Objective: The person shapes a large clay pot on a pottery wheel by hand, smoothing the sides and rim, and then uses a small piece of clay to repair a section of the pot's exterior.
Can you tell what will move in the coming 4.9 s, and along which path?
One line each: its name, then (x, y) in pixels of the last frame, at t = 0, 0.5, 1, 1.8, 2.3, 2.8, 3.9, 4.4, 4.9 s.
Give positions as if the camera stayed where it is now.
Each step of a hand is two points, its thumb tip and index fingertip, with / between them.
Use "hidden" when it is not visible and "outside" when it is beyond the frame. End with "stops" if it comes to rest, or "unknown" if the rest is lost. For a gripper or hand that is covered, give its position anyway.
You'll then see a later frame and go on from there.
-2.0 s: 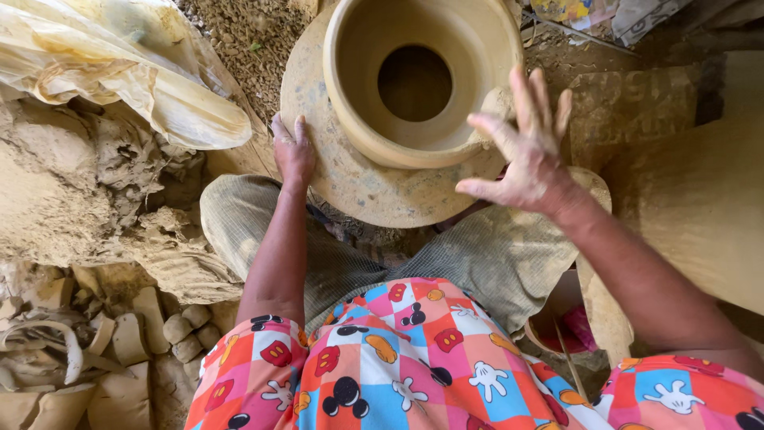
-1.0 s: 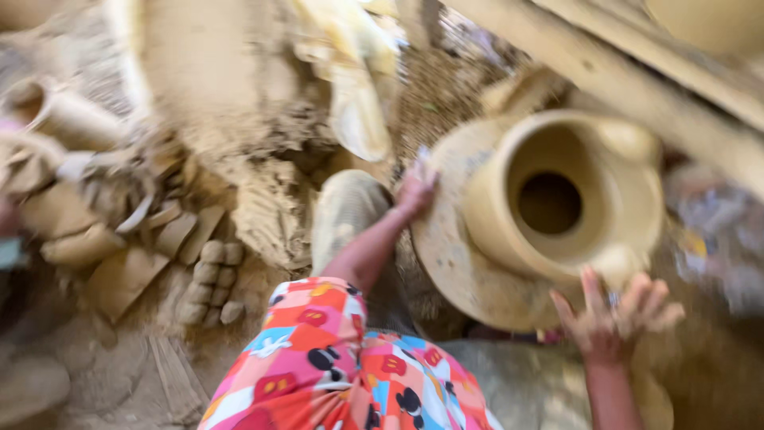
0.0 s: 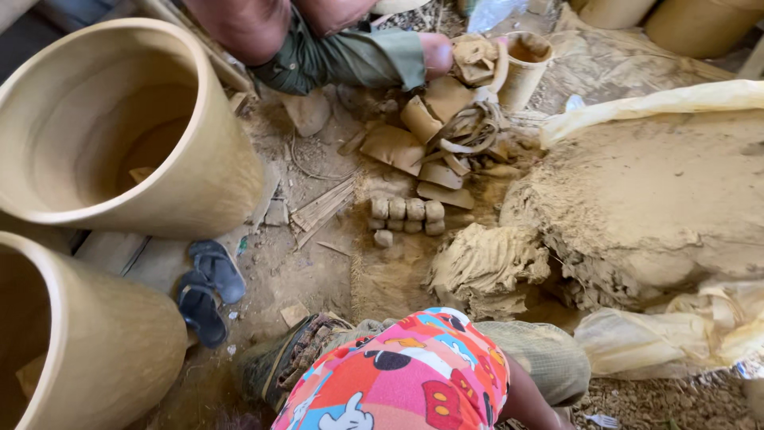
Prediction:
left hand: outside/(612, 401) outside/(629, 427) outside outside/(644, 423) outside/(647, 420) outside outside outside outside
right hand: (471, 348)/(484, 333) (644, 389)/(694, 379) outside outside outside outside outside outside outside

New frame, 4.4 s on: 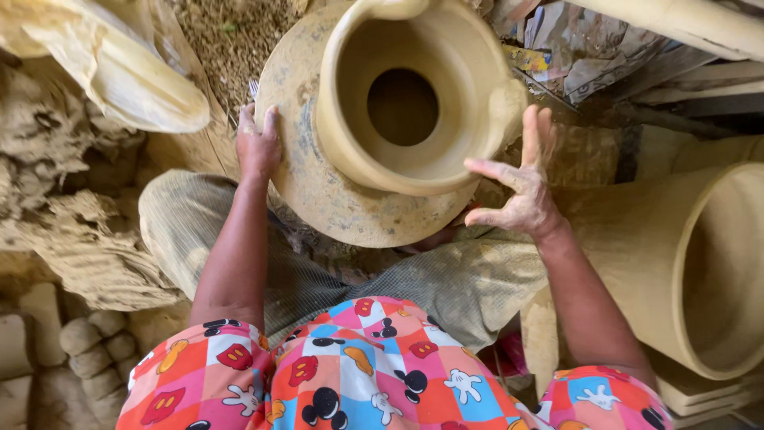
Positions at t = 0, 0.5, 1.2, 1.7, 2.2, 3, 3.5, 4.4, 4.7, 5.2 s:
large clay pot: (412, 100) (391, 100) (389, 94) (387, 92) (381, 95) (386, 89) (380, 90) (391, 78) (390, 77) (402, 75)
round pottery wheel: (344, 197) (335, 210) (320, 202) (323, 200) (321, 201) (324, 194) (317, 195) (385, 210) stops
left hand: (272, 106)/(255, 101) (272, 148)/(249, 136) (263, 75)/(252, 62) (256, 68)/(239, 68) (250, 76)/(237, 75) (255, 80)/(248, 80) (244, 117)/(240, 115) (429, 198)/(443, 100) (422, 198)/(433, 102) (430, 190)/(440, 97)
right hand: (466, 220)/(473, 164) (453, 228)/(519, 164) (420, 235)/(468, 164) (433, 230)/(461, 156) (481, 192)/(514, 120) (455, 207)/(470, 152) (526, 181)/(557, 115) (586, 148)/(564, 77) (582, 118)/(566, 58) (590, 148)/(565, 66)

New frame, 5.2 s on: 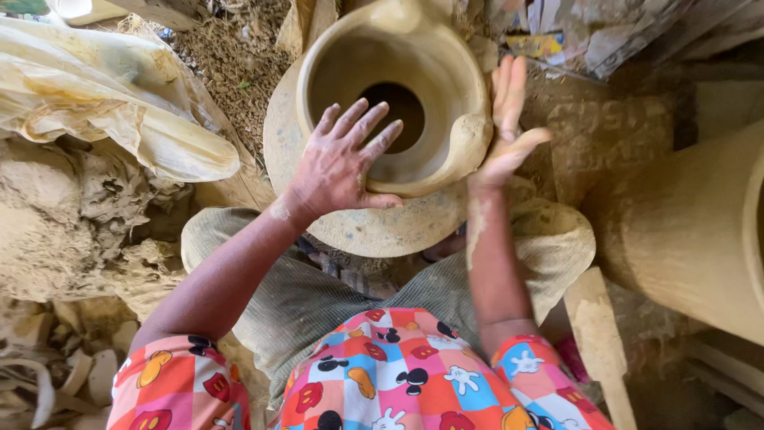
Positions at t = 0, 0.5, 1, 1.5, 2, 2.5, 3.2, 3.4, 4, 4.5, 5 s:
large clay pot: (394, 100) (396, 105) (395, 103) (398, 105) (398, 103) (399, 105) (390, 112) (394, 109) (394, 126) stops
left hand: (402, 203)/(397, 117) (407, 209)/(401, 124) (407, 209)/(399, 124) (413, 207)/(403, 126) (416, 209)/(403, 127) (409, 205)/(398, 121) (373, 218)/(387, 137) (380, 214)/(388, 130) (386, 223)/(388, 143) (390, 223)/(386, 141) (283, 177)/(238, 150)
right hand: (553, 138)/(519, 64) (555, 132)/(527, 85) (554, 107)/(554, 71) (556, 125)/(513, 86) (544, 136)/(553, 112) (560, 141)/(522, 98) (535, 109)/(502, 68) (534, 100)/(498, 71) (418, 219)/(485, 136) (428, 174)/(468, 106) (431, 175)/(446, 151)

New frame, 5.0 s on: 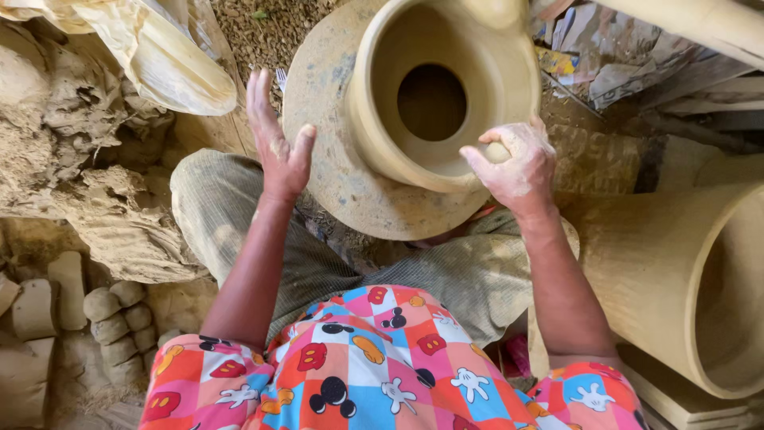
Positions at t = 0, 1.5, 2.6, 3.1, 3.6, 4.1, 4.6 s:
large clay pot: (442, 93) (453, 103) (446, 87) (440, 96) (443, 81) (445, 77) (448, 83)
left hand: (311, 122)/(259, 78) (311, 98)/(284, 104) (302, 134)/(287, 138) (277, 105)/(259, 114) (293, 127)/(288, 135) (288, 122)/(284, 130) (285, 96)/(265, 101)
right hand: (465, 156)/(485, 134) (408, 173)/(408, 157) (440, 139)/(465, 155) (607, 127)/(601, 70) (627, 116)/(580, 68) (585, 164)/(578, 109) (592, 143)/(585, 79)

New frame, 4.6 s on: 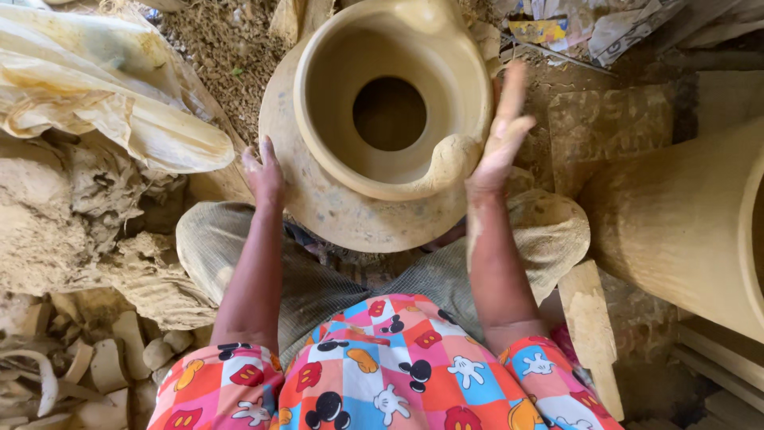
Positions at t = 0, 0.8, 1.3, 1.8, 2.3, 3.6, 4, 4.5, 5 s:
large clay pot: (393, 100) (402, 91) (332, 146) (325, 144) (297, 149) (386, 110) (388, 109) stops
round pottery wheel: (356, 210) (345, 189) (338, 191) (338, 193) (335, 192) (349, 208) (346, 210) stops
left hand: (266, 140)/(253, 148) (267, 129)/(254, 128) (276, 146)/(261, 147) (275, 137)/(269, 142) (278, 139)/(270, 144) (264, 150)/(271, 156) (262, 149)/(266, 154) (262, 156)/(268, 159) (265, 149)/(268, 157)
right hand: (534, 128)/(524, 67) (435, 129)/(469, 44) (294, 175)/(280, 105) (297, 178)/(291, 108) (312, 237)/(314, 182) (430, 228)/(464, 133) (421, 218)/(461, 144) (442, 211)/(462, 135) (449, 196)/(464, 126)

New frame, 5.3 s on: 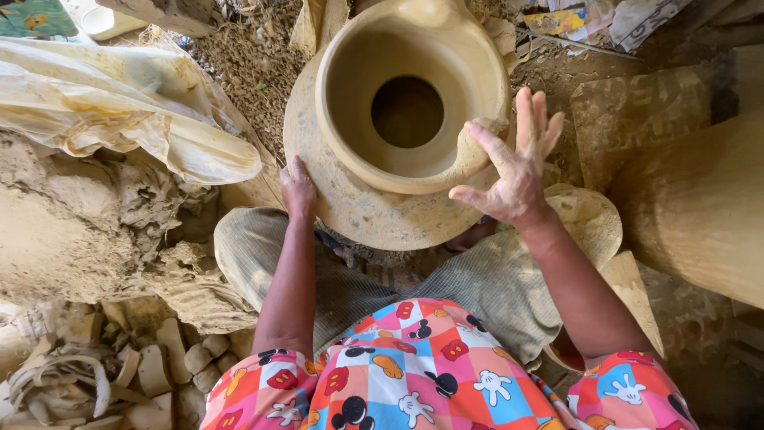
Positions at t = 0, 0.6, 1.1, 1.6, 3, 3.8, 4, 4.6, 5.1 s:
large clay pot: (411, 100) (410, 108) (415, 111) (412, 106) (405, 103) (398, 106) stops
round pottery wheel: (372, 210) (376, 221) (374, 220) (371, 218) (375, 200) (354, 196) stops
right hand: (466, 181)/(476, 124) (479, 169)/(474, 120) (462, 221)/(466, 164) (496, 188)/(513, 124) (463, 197)/(474, 142) (480, 79)/(484, 102) (478, 91)/(477, 105) (468, 95)/(471, 113) (458, 130)/(463, 127)

